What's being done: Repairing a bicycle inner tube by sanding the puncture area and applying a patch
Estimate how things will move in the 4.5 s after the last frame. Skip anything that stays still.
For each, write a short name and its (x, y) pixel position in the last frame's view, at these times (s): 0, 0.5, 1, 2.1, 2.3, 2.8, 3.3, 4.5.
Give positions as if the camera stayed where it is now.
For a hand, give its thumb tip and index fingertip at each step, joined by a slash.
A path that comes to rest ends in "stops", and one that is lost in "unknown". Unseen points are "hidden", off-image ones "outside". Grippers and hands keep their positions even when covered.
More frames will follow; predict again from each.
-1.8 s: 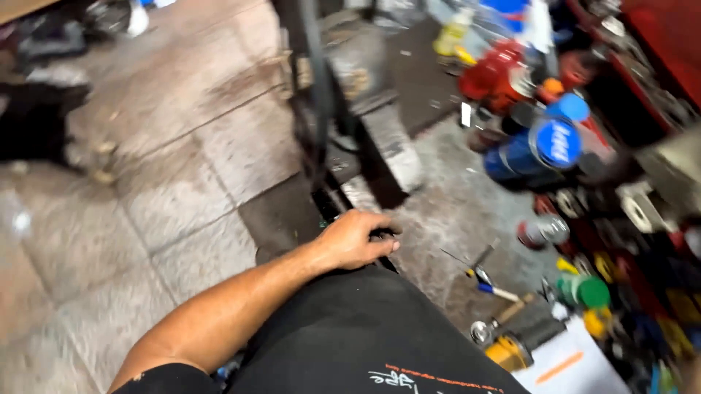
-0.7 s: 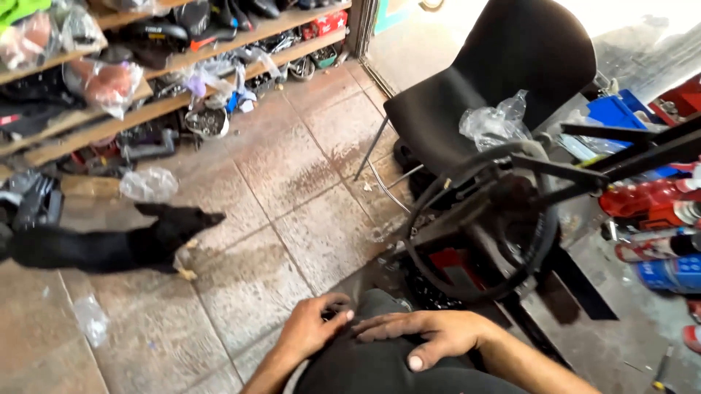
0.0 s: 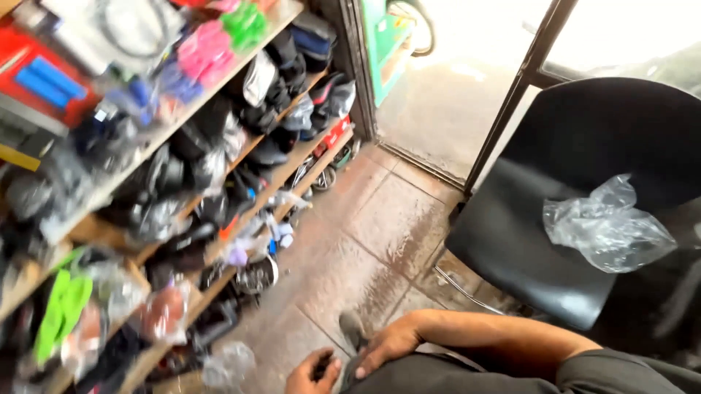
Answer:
left hand: (339, 361)/(335, 352) (323, 158)/(326, 156) (390, 58)/(391, 62) outside outside outside outside outside
right hand: (360, 373)/(356, 380) (359, 162)/(352, 180) outside/(436, 4) outside outside outside outside outside

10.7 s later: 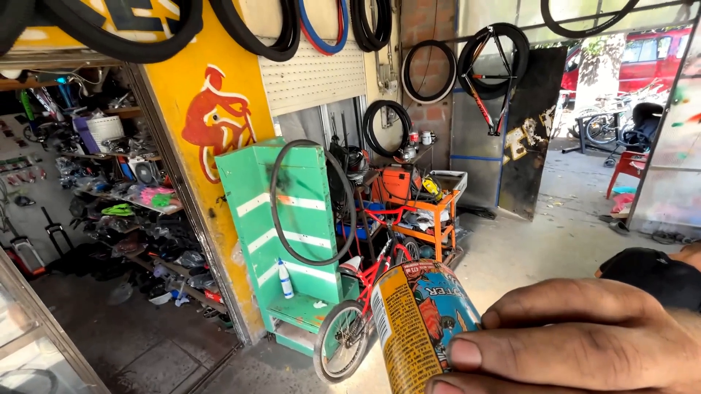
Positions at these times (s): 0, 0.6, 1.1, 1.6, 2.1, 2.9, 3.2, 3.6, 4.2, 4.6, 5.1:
blue and orange drink can: (425, 328) (225, 361) (204, 312) (276, 298) (227, 261) (122, 225) (81, 215) (60, 234) (2, 247) outside outside
right hand: outside/(437, 377) outside (214, 329)/(215, 324) (272, 308)/(279, 280) (225, 268)/(229, 249) (123, 229)/(120, 222) (81, 219)/(78, 212) (61, 236)/(56, 232) (8, 246)/outside outside outside

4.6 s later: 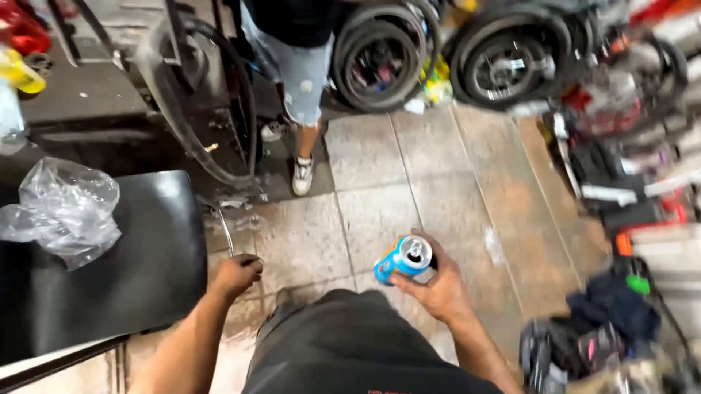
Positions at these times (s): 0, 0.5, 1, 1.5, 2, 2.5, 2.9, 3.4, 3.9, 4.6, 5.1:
blue and orange drink can: (402, 259) (398, 217) (342, 208) (277, 189) (317, 181) (339, 176) (315, 159) (238, 150) (53, 125) (36, 87) (34, 77)
left hand: (260, 264)/(257, 260) (349, 268)/(331, 255) (351, 240)/(335, 194) (293, 226)/(290, 190) (336, 211)/(318, 178) (354, 205)/(327, 175) (333, 190)/(312, 163) (260, 185)/(253, 158) (113, 147)/(81, 142) (78, 107)/(25, 104) (235, 253)/(244, 247)
right hand: (387, 283)/(414, 233) (395, 245)/(376, 198) (349, 240)/(328, 187) (305, 207)/(304, 156) (339, 191)/(327, 151) (360, 183)/(346, 154) (343, 172)/(334, 143) (280, 164)/(274, 133) (265, 161)/(270, 136) (215, 139)/(209, 159) (435, 72)/(397, 122)

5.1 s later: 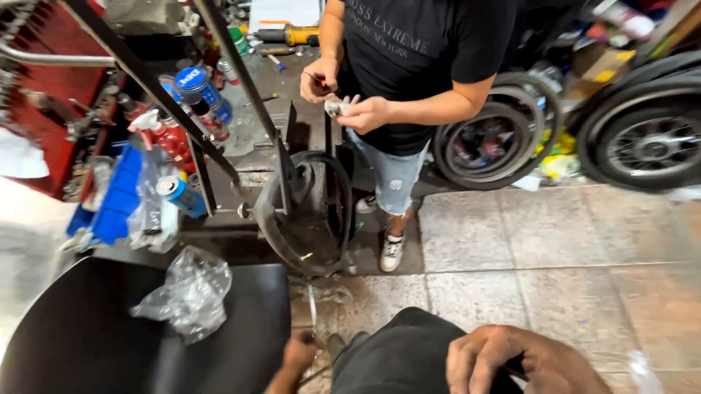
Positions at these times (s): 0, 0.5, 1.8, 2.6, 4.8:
left hand: (313, 346)/(322, 340) (375, 348)/(374, 351) (503, 250)/(504, 256) (551, 234)/(547, 237) (641, 256)/(639, 259)
right hand: (534, 374)/(480, 393) outside/(668, 378) outside (631, 66)/(624, 70) unknown

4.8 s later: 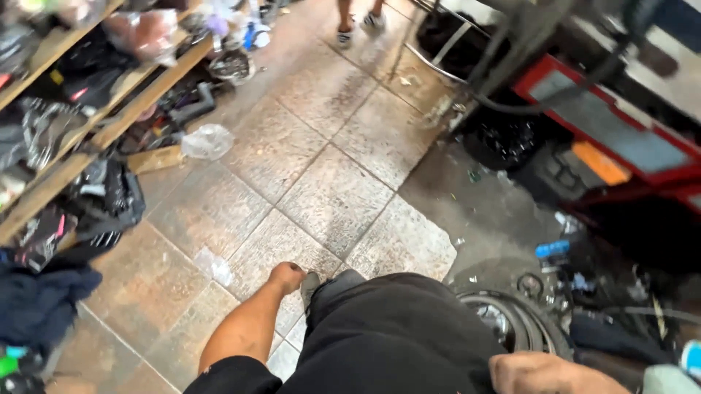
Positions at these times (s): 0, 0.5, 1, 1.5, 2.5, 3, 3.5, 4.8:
left hand: (307, 273)/(304, 275) (380, 239)/(375, 240) (444, 147)/(441, 150) (559, 131)/(552, 133) outside/(688, 108) unknown

